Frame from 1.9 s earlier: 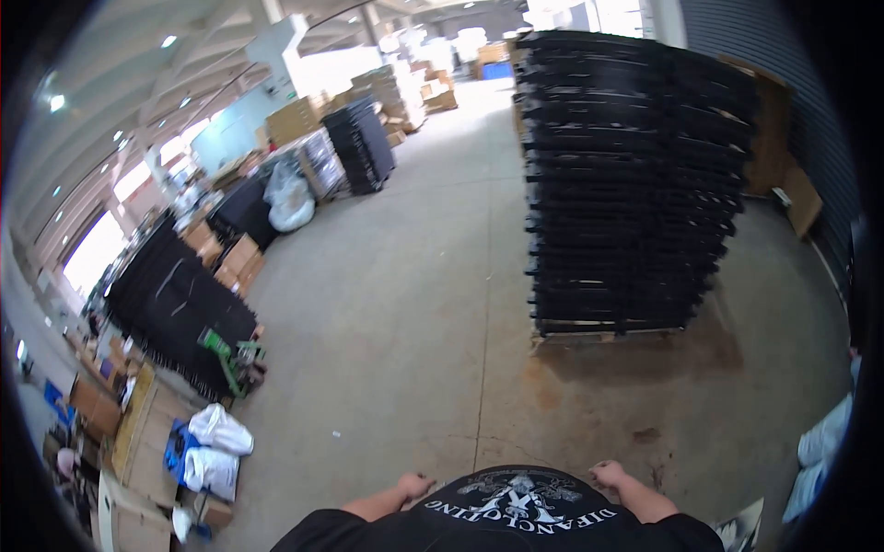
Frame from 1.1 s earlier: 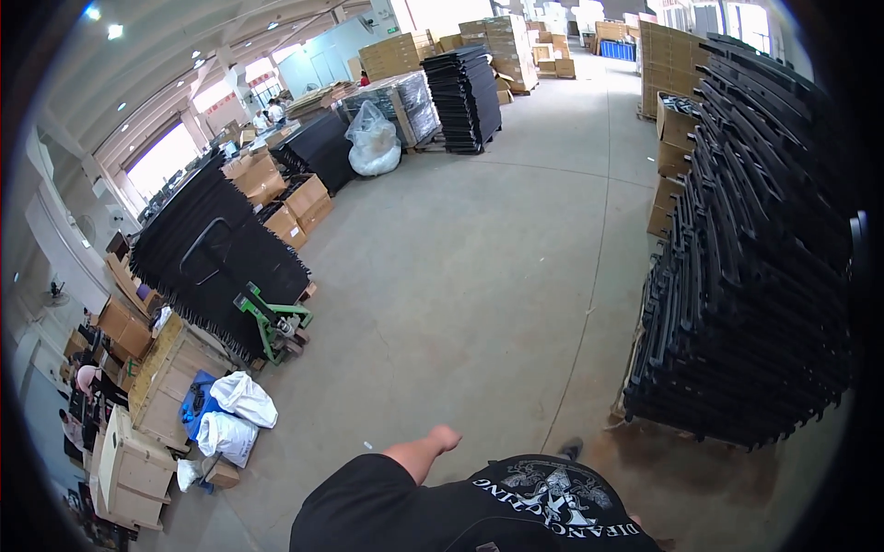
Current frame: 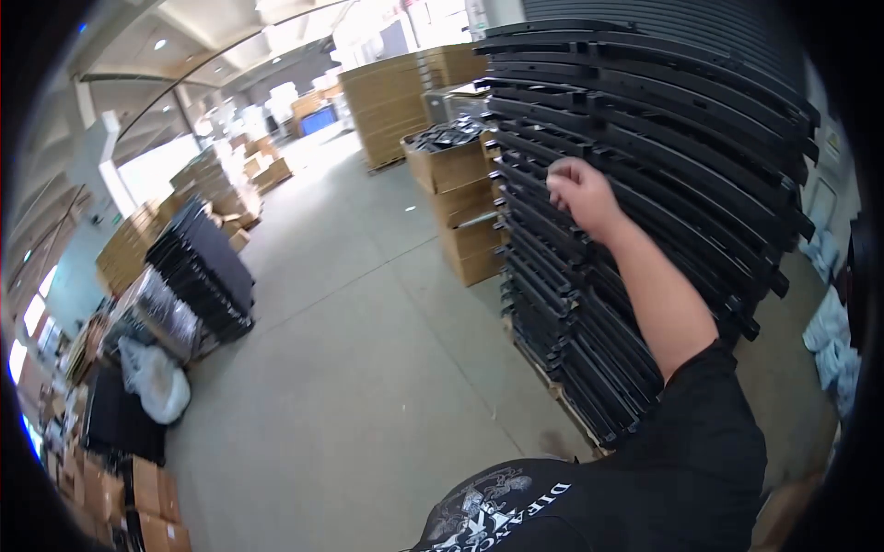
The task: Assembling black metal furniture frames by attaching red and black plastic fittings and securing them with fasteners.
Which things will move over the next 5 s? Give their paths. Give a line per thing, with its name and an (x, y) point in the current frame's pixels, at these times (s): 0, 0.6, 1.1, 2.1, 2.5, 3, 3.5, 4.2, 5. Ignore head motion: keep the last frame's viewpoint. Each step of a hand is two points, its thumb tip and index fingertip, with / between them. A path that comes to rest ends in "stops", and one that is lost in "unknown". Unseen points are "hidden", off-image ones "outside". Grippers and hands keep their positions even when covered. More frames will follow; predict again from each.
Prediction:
black metal U-shaped frame: (608, 28) (554, 25) outside outside outside (427, 103) (449, 304) (436, 323) (477, 466)
left hand: (398, 537)/(392, 533) (366, 425)/(371, 432) (361, 355)/(363, 362) (416, 281)/(415, 285) (405, 281)/(404, 286) (418, 261)/(420, 269) (443, 215)/(445, 223) (457, 195)/(451, 201) (446, 424)/(455, 428)
right hand: (551, 180)/(549, 176) (530, 22)/(539, 28) outside outside outside (433, 94)/(435, 98) (521, 339)/(506, 341) (530, 387)/(513, 386) (474, 415)/(493, 418)

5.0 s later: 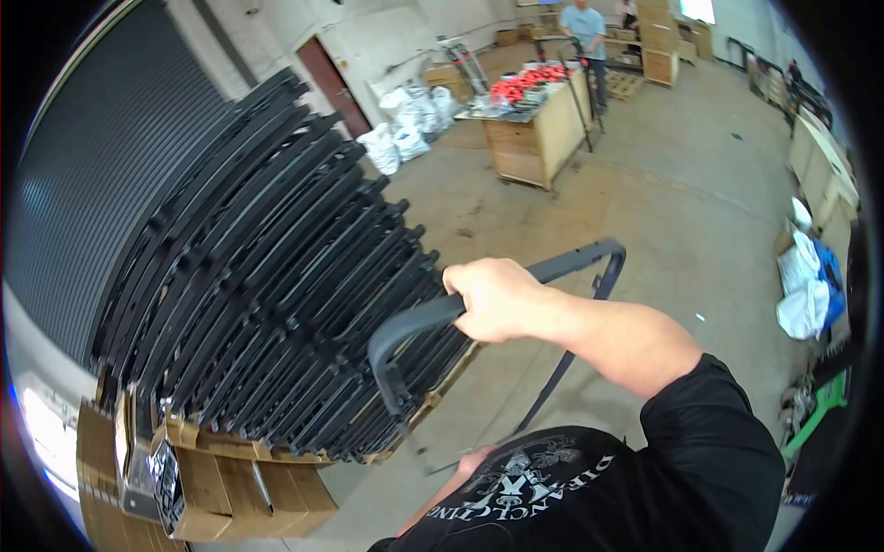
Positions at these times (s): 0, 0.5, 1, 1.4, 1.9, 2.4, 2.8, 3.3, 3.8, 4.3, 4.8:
black metal U-shaped frame: (511, 283) (658, 234) (656, 215) (655, 153) (661, 108) (694, 126) (658, 85) (600, 63) (575, 59) (552, 74) (540, 81)
left hand: (496, 455)/(498, 448) (475, 406)/(477, 409) (525, 242)/(525, 244) (528, 259)/(519, 263) (530, 241)/(524, 251) (534, 163)/(531, 166) (582, 144)/(581, 146) (586, 76)/(580, 68) (568, 76)/(562, 74) (545, 83)/(541, 81) (526, 89)/(523, 87)
right hand: (471, 312)/(468, 297) (622, 251)/(621, 244) (643, 221)/(647, 217) (633, 156)/(637, 152) (668, 123)/(673, 120) (705, 140)/(712, 142) (671, 95)/(678, 96) (620, 67)/(622, 65) (587, 58)/(583, 55) (559, 66)/(554, 66) (549, 64)/(550, 69)

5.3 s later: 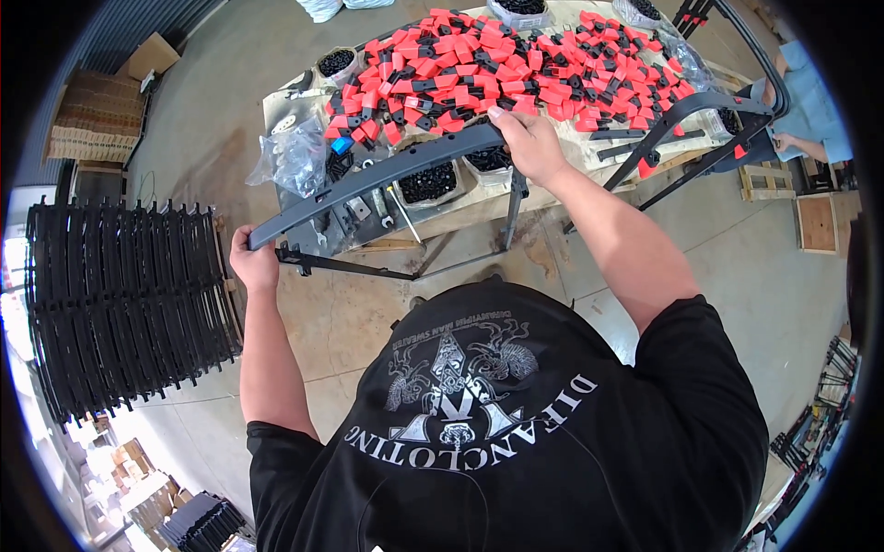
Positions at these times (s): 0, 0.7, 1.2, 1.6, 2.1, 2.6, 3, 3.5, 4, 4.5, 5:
black metal U-shaped frame: (376, 175) (386, 181) (401, 181) (392, 184) stops
handful of black bolts and nuts: hidden hidden hidden hidden hidden (547, 139) (595, 227) (579, 227) (563, 228) (545, 228) hidden
left hand: (266, 236)/(260, 233) (302, 232)/(279, 199) (344, 177)/(331, 184) (345, 178)/(330, 182) (344, 178)/(332, 185) (339, 184)/(325, 182) (427, 232)/(421, 222) (445, 187)/(442, 171) (423, 163)/(420, 159) (507, 222)/(492, 205) (467, 254)/(455, 252)
right hand: (493, 114)/(490, 134) (522, 108)/(516, 122) (491, 152)/(486, 143) (491, 153)/(492, 149) (496, 139)/(494, 135) (536, 106)/(539, 121) (591, 195)/(592, 212) (558, 305)/(558, 310) (551, 254)/(552, 262) (531, 202)/(540, 221) (583, 137)/(589, 129)

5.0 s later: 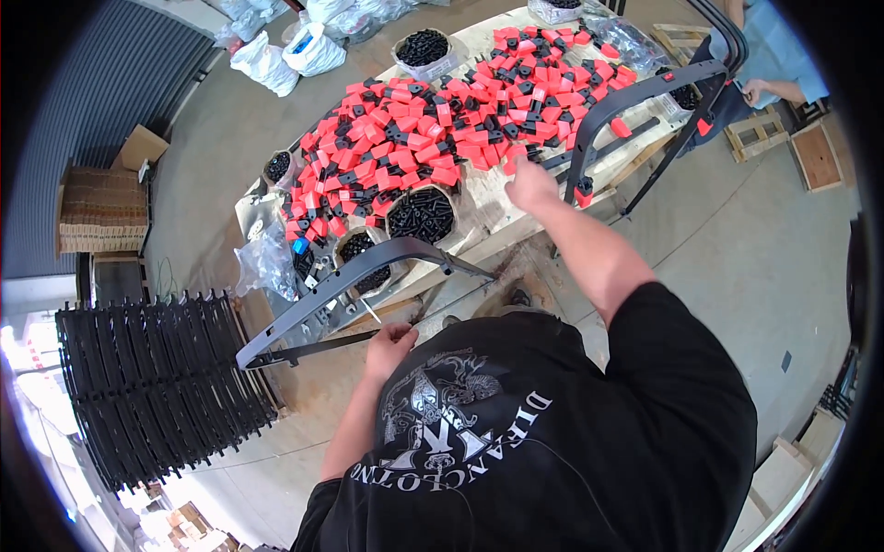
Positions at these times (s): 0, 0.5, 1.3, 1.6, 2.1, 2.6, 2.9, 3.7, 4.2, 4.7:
red and black plastic fitting: hidden hidden (388, 348) (398, 337) (414, 319) (437, 332) (435, 343) (439, 315) (464, 295) (460, 291)
red and black plastic fitting: hidden hidden (383, 335) (363, 280) stops
handful of black bolts and nuts: hidden hidden hidden hidden (507, 327) (469, 306) (459, 315) (469, 311) (496, 279) hidden
black bolt: hidden hidden hidden hidden hidden hidden hidden (455, 299) (477, 268) (461, 260)
left hand: (414, 332)/(409, 330) (413, 366)/(417, 366) (393, 297)/(425, 304) (383, 271)/(378, 266) (432, 321)/(422, 305) (457, 327)/(442, 299) (453, 332)/(447, 310) (456, 314)/(445, 292) (465, 285)/(466, 280) (462, 281)/(463, 274)
right hand: (513, 181)/(521, 168) (519, 162)/(519, 153) (416, 345)/(402, 312) (495, 338)/(506, 304) (497, 304)/(499, 320) (464, 257)/(438, 300) (452, 265)/(431, 305) (458, 298)/(460, 307) (483, 262)/(486, 274) (465, 252)/(469, 265)

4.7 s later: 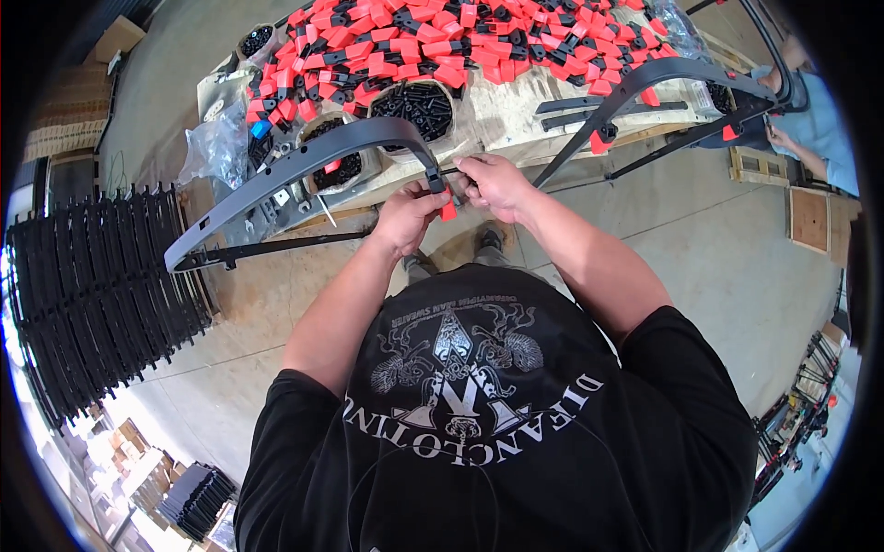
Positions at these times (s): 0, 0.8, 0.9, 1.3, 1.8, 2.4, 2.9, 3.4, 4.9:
red and black plastic fitting: (445, 204) (440, 197) (439, 196) (434, 183) stops
handful of black bolts and nuts: hidden hidden hidden (465, 197) (447, 223) (454, 221) hidden hidden hidden
left hand: (445, 194)/(446, 186) (439, 195)/(446, 189) (439, 195)/(446, 189) (427, 206)/(423, 198) (436, 229)/(437, 212) (426, 212)/(425, 200) (419, 173)/(426, 188) stops
right hand: (456, 162)/(457, 178) (447, 166)/(450, 182) (445, 164)/(448, 181) (465, 147)/(444, 185) (451, 163)/(413, 203) (435, 196)/(431, 208) (443, 181)/(452, 175) stops

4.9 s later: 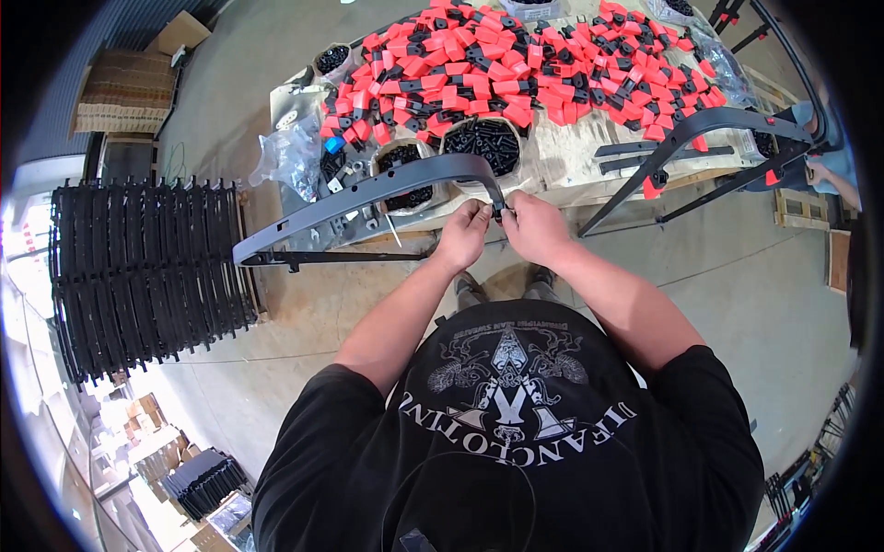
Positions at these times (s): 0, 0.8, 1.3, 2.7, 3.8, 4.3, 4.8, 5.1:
red and black plastic fitting: hidden (400, 206) (314, 290) (313, 278) (309, 275) (296, 268) stops
left hand: (485, 207)/(489, 219) (409, 210)/(401, 209) (326, 307)/(319, 288) (300, 264)/(307, 271) (303, 264)/(309, 265) (303, 289)/(297, 272) (305, 290)/(302, 283) (301, 287)/(296, 281)
right hand: (508, 212)/(517, 212) (510, 250)/(515, 265) (339, 249)/(326, 263) (316, 288)/(326, 280) (315, 279)/(320, 275) (319, 263)/(321, 273) (303, 263)/(301, 274) (309, 275)/(310, 275)

